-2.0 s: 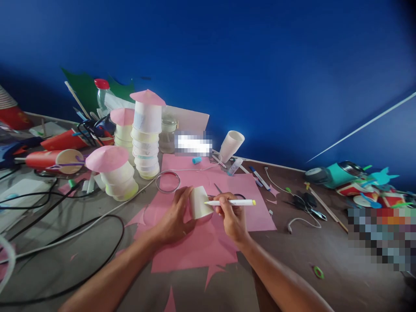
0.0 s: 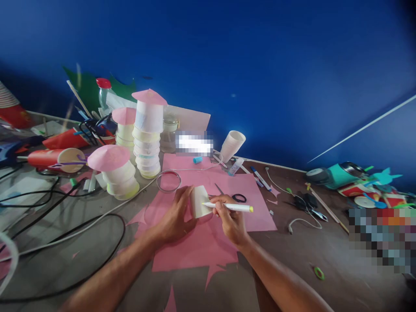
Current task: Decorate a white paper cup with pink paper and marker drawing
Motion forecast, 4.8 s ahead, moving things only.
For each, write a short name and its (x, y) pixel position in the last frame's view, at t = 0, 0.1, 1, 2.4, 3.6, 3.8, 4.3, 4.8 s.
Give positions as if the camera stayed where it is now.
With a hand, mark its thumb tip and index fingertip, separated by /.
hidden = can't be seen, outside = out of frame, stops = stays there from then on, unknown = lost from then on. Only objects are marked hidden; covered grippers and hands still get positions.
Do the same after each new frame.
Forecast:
right hand: (218, 202)/(210, 205) (218, 201)/(210, 205) (218, 200)/(211, 204) (217, 199)/(211, 204) (221, 195)/(215, 203) (223, 194)/(217, 201) (225, 194)/(217, 201) (223, 193)/(221, 187)

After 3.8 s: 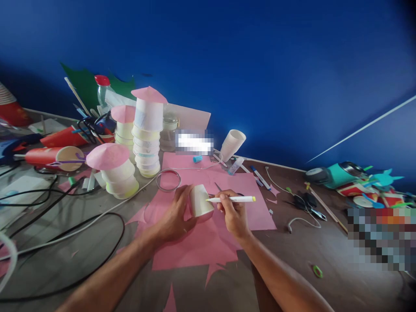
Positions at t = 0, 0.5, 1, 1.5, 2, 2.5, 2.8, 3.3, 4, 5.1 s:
white marker with yellow end: (231, 199) (233, 201) (234, 201) (233, 202) (228, 201) (219, 201) (216, 203) (217, 202) (232, 206) (221, 210)
left hand: (192, 216)/(195, 186) (192, 216)/(194, 185) (190, 215)/(192, 183) (191, 215)/(189, 183) stops
right hand: (223, 193)/(217, 200) (225, 194)/(217, 200) (223, 192)/(221, 187) (226, 196)/(220, 188) (218, 196)/(218, 186) (205, 205)/(211, 186) (201, 208)/(210, 187) (202, 205)/(209, 187) (234, 204)/(218, 191) (213, 206)/(209, 204)

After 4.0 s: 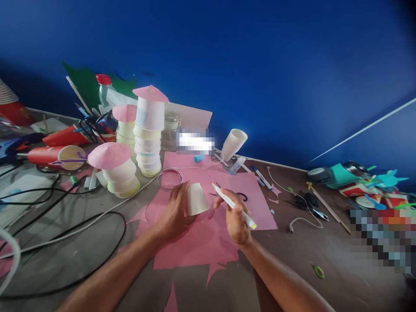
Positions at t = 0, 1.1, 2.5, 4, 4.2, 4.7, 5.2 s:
white marker with yellow end: (233, 205) (223, 210) (223, 209) (225, 206) stops
right hand: (236, 204)/(219, 191) (214, 206)/(210, 204) (214, 205)/(210, 202) (218, 201)/(213, 201) stops

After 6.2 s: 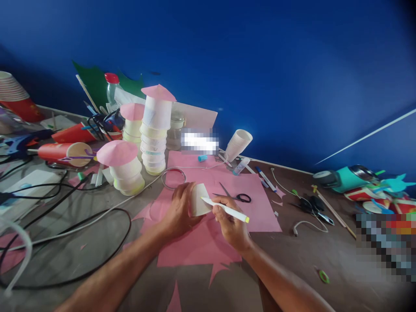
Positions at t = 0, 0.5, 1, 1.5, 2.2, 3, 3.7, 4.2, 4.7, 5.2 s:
white marker with yellow end: (226, 209) (227, 209) (230, 208) (228, 210) (229, 209) (228, 210) (231, 206) (231, 207) (230, 202) (220, 203)
right hand: (216, 205)/(212, 203) (219, 205)/(214, 204) (222, 203)/(217, 205) (220, 206)/(214, 206) (221, 205)/(215, 205) (219, 206)/(214, 206) (223, 201)/(218, 204) (223, 201)/(218, 205) (220, 198)/(219, 189) (205, 208)/(212, 189)

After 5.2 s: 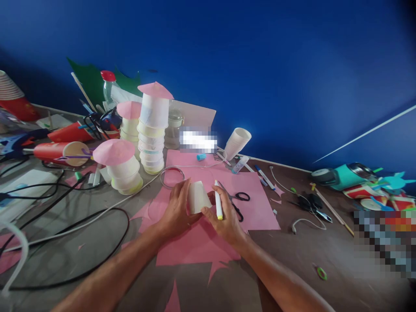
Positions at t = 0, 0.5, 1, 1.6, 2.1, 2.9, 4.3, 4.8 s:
white marker with yellow end: (218, 201) (222, 198) (233, 204) (229, 206) stops
right hand: (204, 206)/(211, 188) (209, 201)/(213, 185) (231, 202)/(218, 196) (225, 199)/(214, 202) (226, 199)/(215, 202) (224, 199)/(215, 201) (222, 201)/(213, 202) (219, 201)/(212, 200)

